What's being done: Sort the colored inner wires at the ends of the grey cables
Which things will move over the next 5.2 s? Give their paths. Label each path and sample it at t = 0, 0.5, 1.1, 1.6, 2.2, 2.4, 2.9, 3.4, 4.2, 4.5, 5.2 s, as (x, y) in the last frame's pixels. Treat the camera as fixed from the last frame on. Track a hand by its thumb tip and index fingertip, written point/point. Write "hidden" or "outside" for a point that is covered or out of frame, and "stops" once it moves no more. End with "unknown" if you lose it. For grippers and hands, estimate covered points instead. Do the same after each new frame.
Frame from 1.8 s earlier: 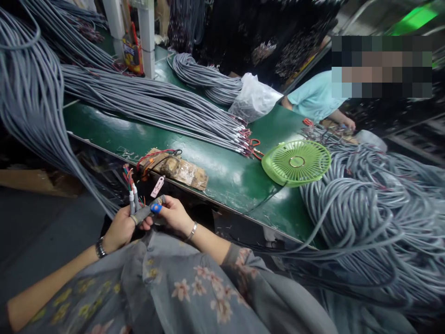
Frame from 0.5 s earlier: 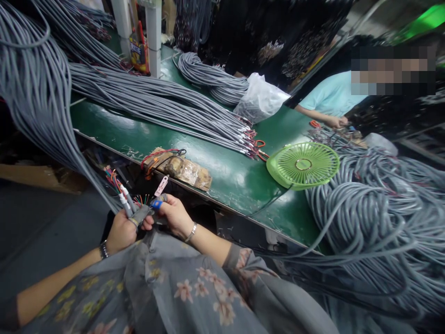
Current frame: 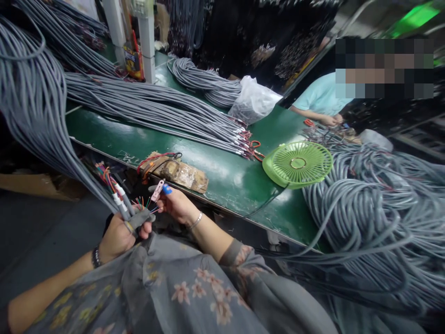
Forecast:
bunch of grey cables with colored wire ends: (124, 209) (130, 203) (124, 208) (128, 204) (126, 209) (120, 210) (125, 207) (148, 212) (129, 211) (125, 209) (132, 203)
left hand: (154, 213)/(148, 218) (158, 211)/(152, 215) (153, 213)/(147, 220) (155, 211)/(150, 217) (155, 214)/(148, 221) (151, 212)/(145, 218) (152, 210)/(146, 216) (164, 216)/(156, 225) (155, 217)/(150, 223) (155, 213)/(148, 218) (158, 211)/(151, 220)
right hand: (160, 183)/(157, 195) (161, 175)/(152, 189) (161, 175)/(155, 190) (161, 176)/(152, 188) (163, 177)/(154, 189) (160, 180)/(155, 190) (160, 180)/(154, 194) (152, 212)/(161, 214) (161, 189)/(163, 198) (161, 178)/(154, 193) (159, 178)/(154, 191)

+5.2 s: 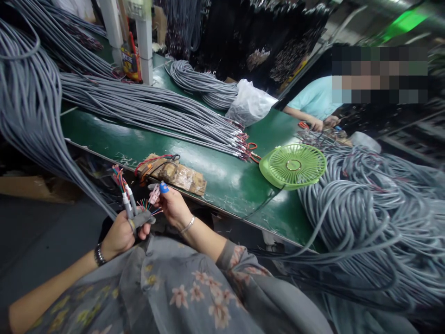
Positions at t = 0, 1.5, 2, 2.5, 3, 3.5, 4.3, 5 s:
bunch of grey cables with colored wire ends: (129, 206) (122, 206) (121, 205) (125, 209) (131, 216) (120, 214) (130, 207) (120, 210)
left hand: (156, 214)/(149, 223) (150, 208)/(145, 211) (149, 208)/(146, 212) (152, 212)/(146, 218) (153, 226)/(146, 237) (148, 218)/(143, 223) (157, 212)/(150, 219) (150, 212)/(144, 217)
right hand: (157, 180)/(152, 193) (159, 177)/(152, 189) (158, 179)/(151, 192) (146, 204)/(150, 211) (139, 221)/(148, 217) (151, 207)/(153, 212) (157, 178)/(151, 191) (160, 177)/(152, 192)

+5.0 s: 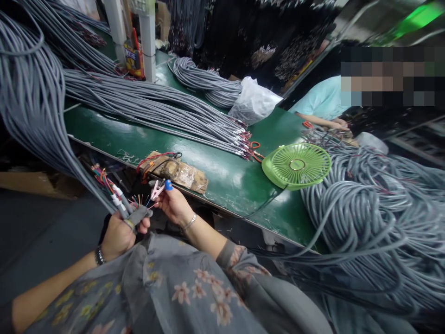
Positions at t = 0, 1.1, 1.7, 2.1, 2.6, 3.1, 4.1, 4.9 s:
left hand: (152, 209)/(146, 214) (153, 217)/(147, 224) (153, 215)/(149, 223) (150, 214)/(145, 220) (147, 215)/(144, 222) (146, 209)/(141, 215) (150, 208)/(145, 213) (147, 208)/(145, 210)
right hand: (161, 175)/(153, 190) (147, 212)/(153, 210) (147, 215)/(153, 212) (155, 199)/(154, 207) (144, 209)/(151, 211) (161, 183)/(154, 198) (163, 175)/(151, 190) (158, 179)/(154, 189)

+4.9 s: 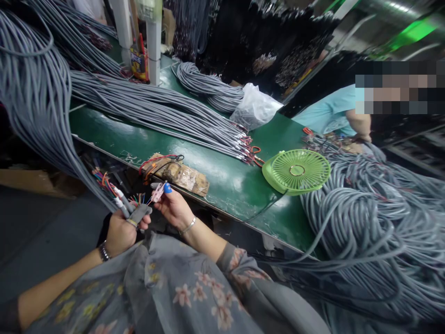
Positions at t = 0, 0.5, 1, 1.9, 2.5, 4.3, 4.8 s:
bunch of grey cables with colored wire ends: (124, 207) (119, 211) (124, 217) (143, 217) (158, 224) hidden (153, 223)
left hand: (148, 209)/(145, 211) (146, 213)/(140, 216) (149, 219)/(143, 222) (162, 215)/(158, 227) (170, 229)/(165, 238) unknown
right hand: (160, 180)/(155, 190) (167, 179)/(157, 193) (149, 211)/(152, 212) (175, 209)/(177, 215) (174, 217)/(172, 220) unknown

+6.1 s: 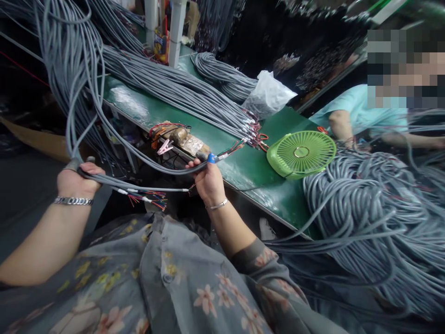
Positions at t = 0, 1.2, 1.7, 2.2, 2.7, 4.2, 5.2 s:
bunch of grey cables with colored wire ends: (181, 172) (181, 171) (148, 185) (146, 176) (139, 172) (138, 173) (142, 172)
right hand: (210, 148)/(202, 159) (207, 150)/(199, 161) (168, 173)/(160, 190) (146, 179)/(135, 160) (148, 168)/(145, 172) (148, 166)/(155, 174) (146, 167)/(156, 174)

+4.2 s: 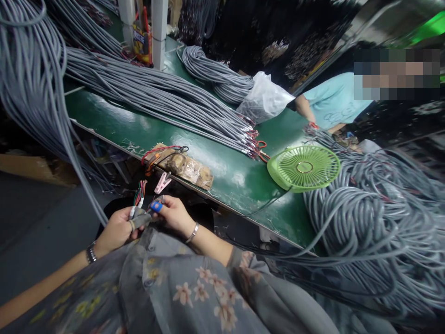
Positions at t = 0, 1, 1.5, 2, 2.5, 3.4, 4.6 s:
left hand: (153, 218)/(143, 224) (159, 222)/(146, 225) (148, 211)/(143, 213) (153, 215)/(146, 222) (156, 214)/(149, 222) (153, 211)/(144, 217) (153, 212)/(144, 224)
right hand: (145, 204)/(153, 208) (143, 209)/(155, 208) (147, 212)/(156, 212) (144, 209)/(151, 206) (141, 202)/(153, 205) (144, 203)/(155, 206) (144, 206)/(154, 197)

